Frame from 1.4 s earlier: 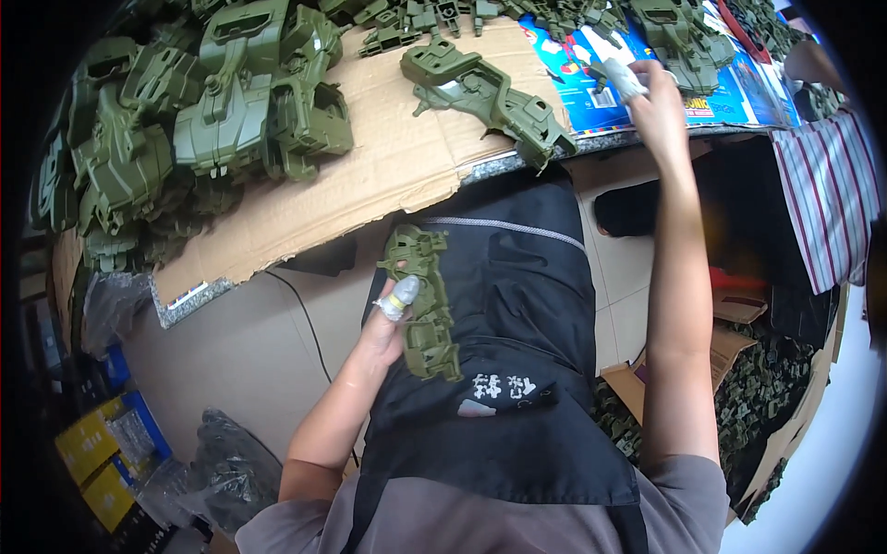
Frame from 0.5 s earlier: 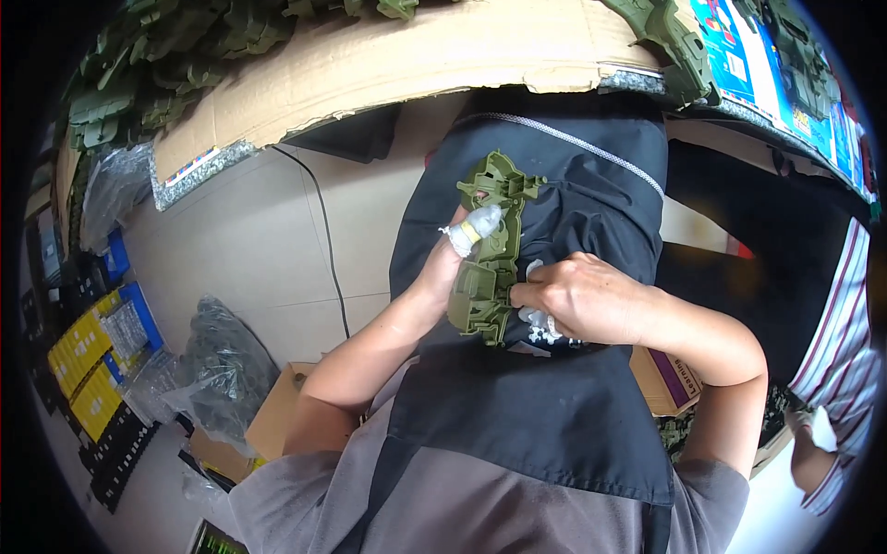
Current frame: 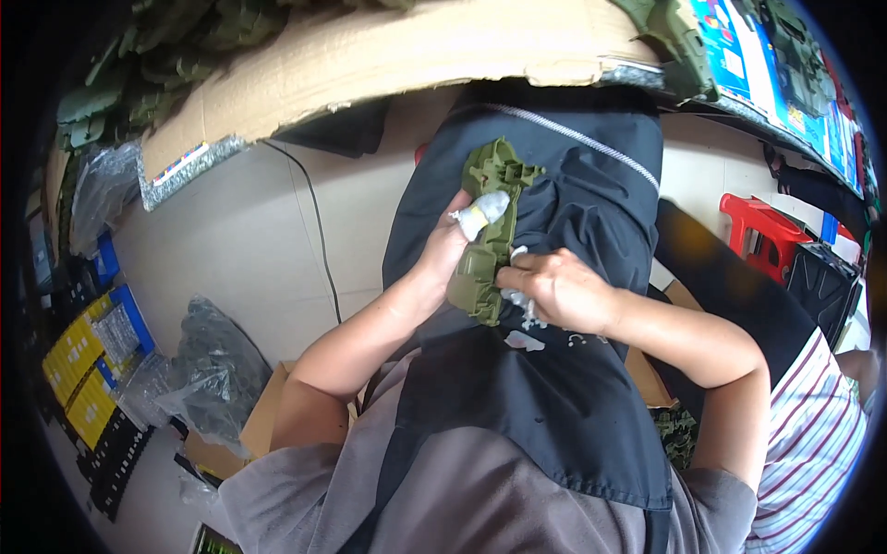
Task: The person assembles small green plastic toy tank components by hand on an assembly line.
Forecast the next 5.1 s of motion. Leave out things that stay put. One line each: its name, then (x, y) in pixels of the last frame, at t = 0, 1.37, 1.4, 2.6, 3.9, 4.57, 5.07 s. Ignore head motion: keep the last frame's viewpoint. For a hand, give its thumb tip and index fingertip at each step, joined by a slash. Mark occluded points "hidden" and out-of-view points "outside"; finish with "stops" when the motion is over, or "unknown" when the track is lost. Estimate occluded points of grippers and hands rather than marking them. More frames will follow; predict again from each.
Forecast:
green plastic tank hull half: (489, 233) (402, 183) (410, 190) (454, 238) (523, 216) (767, 115) (797, 71)
green plastic tank hull half: (672, 35) (408, 205) (416, 212) (459, 260) (540, 239) (781, 130) (807, 80)
left hand: (489, 202)/(495, 187) (281, 276)/(249, 179) (354, 273)/(288, 166) (414, 289)/(386, 198) (510, 275)/(530, 173) (578, 146)/outside (304, 55)/outside
right hand: (533, 294)/(510, 285) (493, 250)/(479, 166) (502, 250)/(483, 169) (528, 263)/(508, 211) (587, 246)/(564, 160) (782, 160)/(812, 161) (796, 90)/(817, 116)

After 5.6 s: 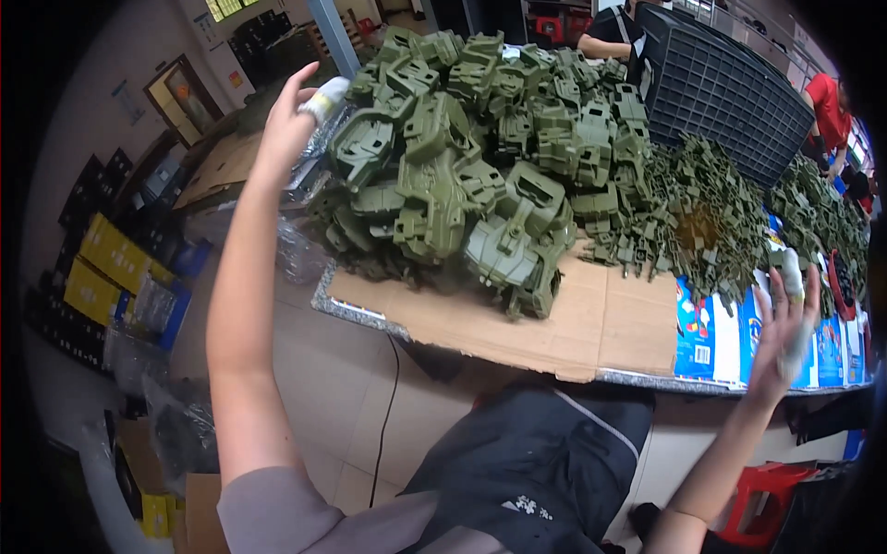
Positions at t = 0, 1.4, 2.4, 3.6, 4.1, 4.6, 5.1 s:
green plastic tank hull half: hidden (509, 397) (495, 463) (509, 457) (511, 466) (505, 456) (488, 414)
green plastic tank hull half: hidden (652, 316) (653, 327) (653, 327) (653, 327) (653, 327) (571, 391)
small green plastic insert: hidden hidden hidden (720, 369) (503, 492) hidden hidden
left hand: (323, 99)/(320, 63) (488, 393)/(521, 392) (514, 463)/(531, 448) (518, 429)/(533, 444) (521, 441)/(529, 440) (510, 430)/(521, 429) (495, 431)/(485, 392)
right hand: (806, 312)/(809, 268) (654, 359)/(662, 308) (552, 477)/(544, 458) (722, 389)/(720, 375) (520, 510)/(516, 501) (527, 497)/(507, 485) (572, 453)/(600, 412)

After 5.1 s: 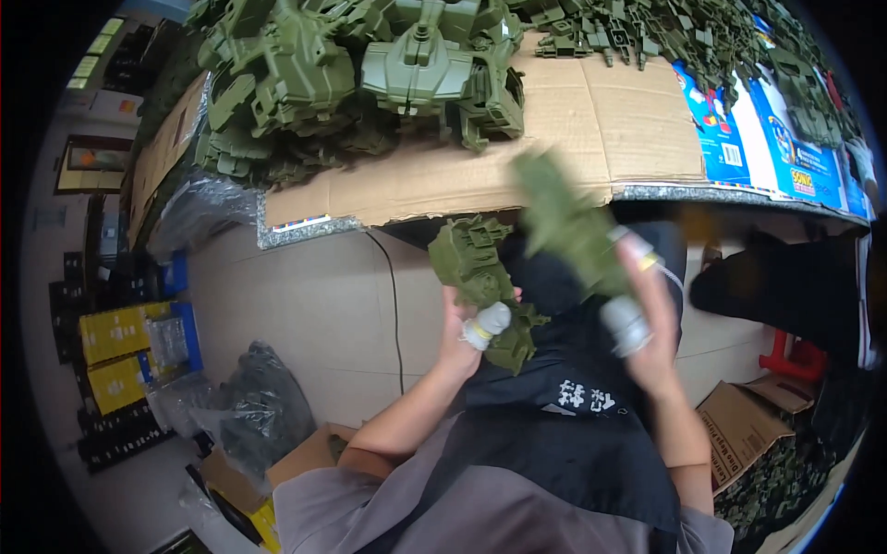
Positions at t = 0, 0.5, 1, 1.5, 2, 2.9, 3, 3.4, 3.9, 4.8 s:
green plastic tank hull half: (485, 288) (472, 290) (470, 296) (474, 295) (476, 304) (522, 339) (522, 336) (519, 321) (500, 328) (585, 320)
green plastic tank hull half: (571, 229) (493, 279) (489, 293) (498, 290) (488, 299) (524, 352) (524, 349) (518, 337) (505, 342) (599, 329)
left hand: (500, 308)/(471, 262) (511, 314)/(468, 271) (496, 317)/(453, 280) (494, 315)/(453, 273) (494, 334)/(460, 286) (515, 358)/(551, 305) (512, 349)/(555, 304) (476, 351)/(476, 278) (495, 367)/(490, 301) (599, 349)/(611, 274)
right hand: (601, 308)/(618, 246) (553, 356)/(544, 295) (533, 368)/(535, 304) (531, 361)/(546, 295) (525, 367)/(533, 307) (583, 357)/(559, 309) (583, 356)/(555, 314) (579, 355)/(567, 313) (514, 351)/(491, 289) (617, 341)/(614, 267)

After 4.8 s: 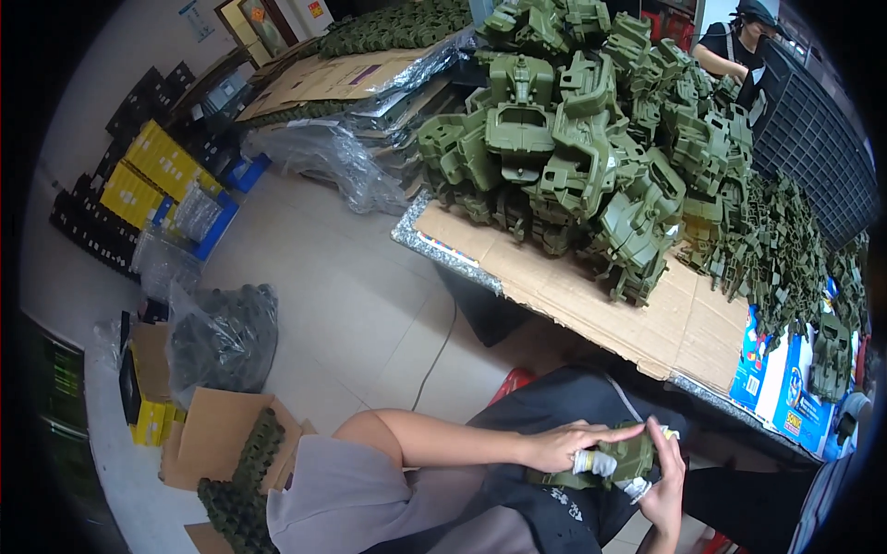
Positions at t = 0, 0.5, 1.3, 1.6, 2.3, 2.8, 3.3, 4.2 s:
green plastic tank hull half: (603, 452) (614, 468) (831, 373) (831, 373) (831, 373) (831, 373) hidden hidden
green plastic tank hull half: (606, 464) (594, 477) (834, 378) (834, 378) (834, 378) (834, 378) hidden hidden
green plastic tank hull half: hidden hidden hidden (641, 8) (691, 323) (581, 401) (537, 428) (533, 453)
green plastic tank hull half: hidden hidden hidden (652, 13) (720, 345) (716, 331) stops
small green plastic insert: hidden hidden hidden hidden hidden hidden (745, 401) (571, 453)
left hand: (606, 474)/(642, 427) (556, 479)/(603, 433) (601, 24)/outside (629, 21)/outside (654, 400)/(676, 285) (570, 387)/(597, 389) (563, 413)/(570, 408) (557, 455)/(569, 448)
right hand: (621, 474)/(651, 422) (615, 507)/(638, 466) (781, 412)/(814, 395) (735, 397)/(754, 370) (683, 390)/(733, 352) (737, 343)/(751, 318) (740, 420)/(745, 406) (576, 476)/(575, 460)

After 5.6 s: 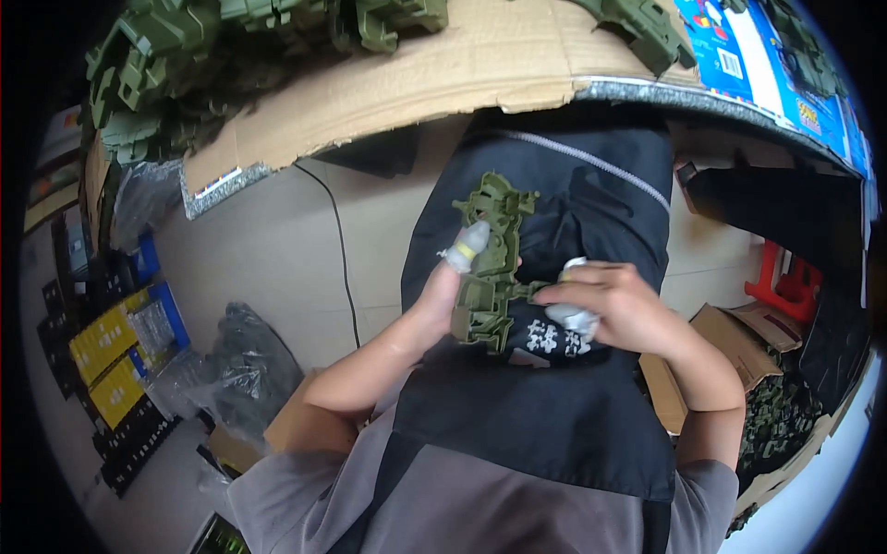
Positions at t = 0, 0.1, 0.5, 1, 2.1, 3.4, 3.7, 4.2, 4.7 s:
green plastic tank hull half: (491, 263) (494, 268) (494, 266) (427, 213) (479, 247) (473, 269) (500, 262) (619, 271) (653, 272)
green plastic tank hull half: (640, 25) (640, 25) (640, 25) outside (486, 262) (480, 281) (508, 276) (609, 287) (644, 287)
small green plastic insert: (528, 291) (515, 308) hidden hidden hidden hidden hidden hidden hidden
left hand: (471, 227)/(499, 229) (476, 232)/(500, 230) (483, 230)/(502, 223) (418, 203)/(442, 153) (496, 286)/(491, 200) (458, 305)/(456, 231) (474, 284)/(483, 209) (548, 271)/(554, 175) (589, 262)/(616, 193)
right hand: (581, 310)/(551, 291) (565, 325)/(532, 311) (540, 321)/(526, 316) (640, 60)/outside (546, 284)/(532, 220) (477, 292)/(452, 222) (530, 256)/(478, 198) (605, 290)/(585, 192) (639, 271)/(653, 211)

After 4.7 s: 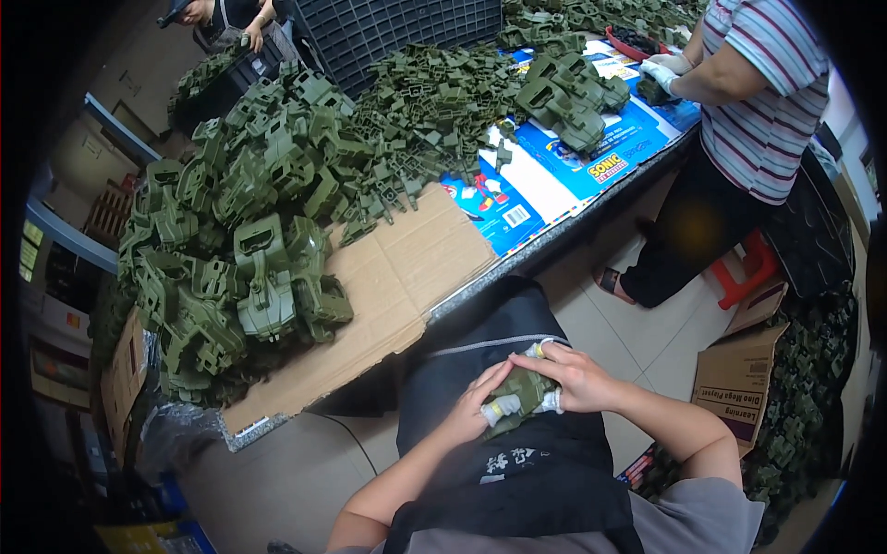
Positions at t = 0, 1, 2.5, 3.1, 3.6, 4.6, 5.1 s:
green plastic tank hull half: (518, 391) (571, 132) (550, 144) (550, 144) (550, 144) (550, 144) hidden
green plastic tank hull half: (525, 402) (583, 125) (560, 138) (560, 138) (560, 138) (560, 138) hidden
green plastic tank hull half: hidden (154, 209) (362, 355) (423, 424) (448, 453) (425, 430) (448, 445)
green plastic tank hull half: hidden (161, 196) (386, 337) (425, 285) stops
left hand: (509, 409)/(501, 356) (161, 229)/(139, 205) (425, 392)/(341, 358) (403, 418)/(422, 386) (451, 434)/(464, 413) (423, 417)/(437, 399) (427, 427)/(461, 424)
right hand: (544, 392)/(517, 353) (589, 171)/(604, 129) (448, 362)/(411, 285) (535, 154)/(513, 142) (502, 423)/(488, 414) (482, 305)/(451, 290) (472, 252)/(463, 238)

